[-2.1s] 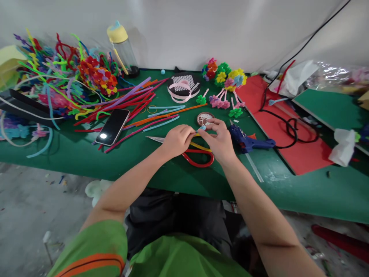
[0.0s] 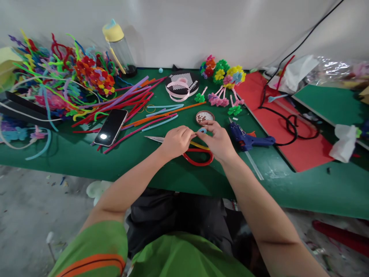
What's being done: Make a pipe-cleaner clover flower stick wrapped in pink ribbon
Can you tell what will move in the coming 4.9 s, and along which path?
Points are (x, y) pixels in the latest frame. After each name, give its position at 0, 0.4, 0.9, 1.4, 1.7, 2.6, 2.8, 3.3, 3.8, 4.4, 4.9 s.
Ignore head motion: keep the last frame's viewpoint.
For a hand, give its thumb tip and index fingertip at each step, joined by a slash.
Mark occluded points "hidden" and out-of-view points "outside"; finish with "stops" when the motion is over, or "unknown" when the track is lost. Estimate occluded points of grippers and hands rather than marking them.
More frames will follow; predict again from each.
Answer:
light blue pipe cleaner: (201, 131) (201, 130) (199, 127) (193, 140) (192, 141) (193, 134) (192, 134) (187, 143) (187, 143) (195, 129) (194, 129)
left hand: (194, 135)/(192, 138) (194, 131)/(192, 138) (199, 129)/(193, 136) (197, 128)/(194, 133) (196, 129)/(194, 135) (193, 129)/(190, 135) (192, 127)/(190, 134) (192, 126)/(188, 135) (193, 126)/(187, 135) (195, 127)/(192, 136) (196, 130)/(193, 139)

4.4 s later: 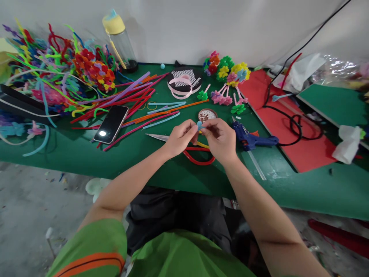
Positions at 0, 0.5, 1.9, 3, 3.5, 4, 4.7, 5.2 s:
light blue pipe cleaner: (198, 127) (198, 127) (203, 124) (207, 122) (204, 121) (201, 118) (191, 114) (181, 119)
left hand: (199, 125)/(195, 135) (199, 128)/(196, 137) (200, 129)/(195, 135) (198, 130)/(197, 133) (197, 131)/(196, 136) (194, 130)/(195, 135) (188, 122)/(189, 124) (165, 120)/(168, 118)

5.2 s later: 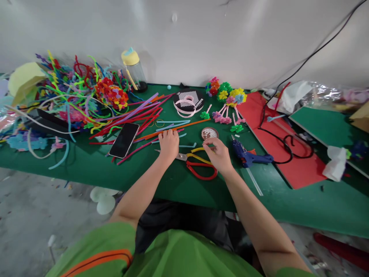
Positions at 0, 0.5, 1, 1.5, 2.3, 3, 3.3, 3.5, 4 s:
light blue pipe cleaner: (169, 138) (193, 139) (184, 152) (186, 150) (191, 146) (199, 141) (199, 142) (197, 145) (201, 142)
left hand: (172, 138)/(175, 136) (191, 140)/(191, 142) (194, 142)/(191, 145) (194, 145)/(197, 145) (196, 141)/(193, 142) (199, 147)/(201, 142) (199, 148)/(200, 144) (199, 150)/(200, 145) (199, 144)/(198, 146)
right hand: (205, 145)/(203, 146) (203, 143)/(199, 139) (201, 139)/(196, 137) (204, 140)/(196, 137) (194, 149)/(198, 146) (200, 142)/(205, 142) (200, 143)/(206, 144) (200, 145)/(207, 146) (198, 146)/(204, 148)

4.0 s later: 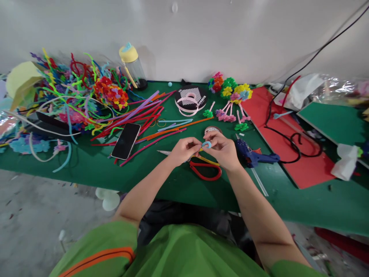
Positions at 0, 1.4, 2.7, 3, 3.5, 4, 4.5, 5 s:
light blue pipe cleaner: (205, 145) (197, 148) (200, 144) stops
left hand: (203, 146)/(202, 147) (200, 146)/(197, 151) stops
right hand: (202, 148)/(208, 150) (201, 145)/(201, 146) (201, 145)/(199, 146) (201, 144)/(200, 144) stops

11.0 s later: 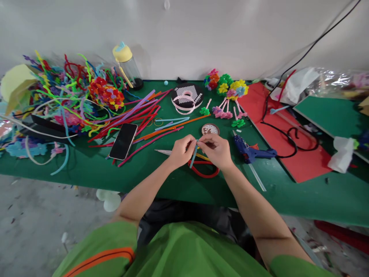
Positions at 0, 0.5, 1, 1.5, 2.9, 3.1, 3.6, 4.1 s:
light blue pipe cleaner: (194, 153) (193, 153) (194, 146) (192, 153) (191, 154) (191, 154) (191, 152) (197, 141)

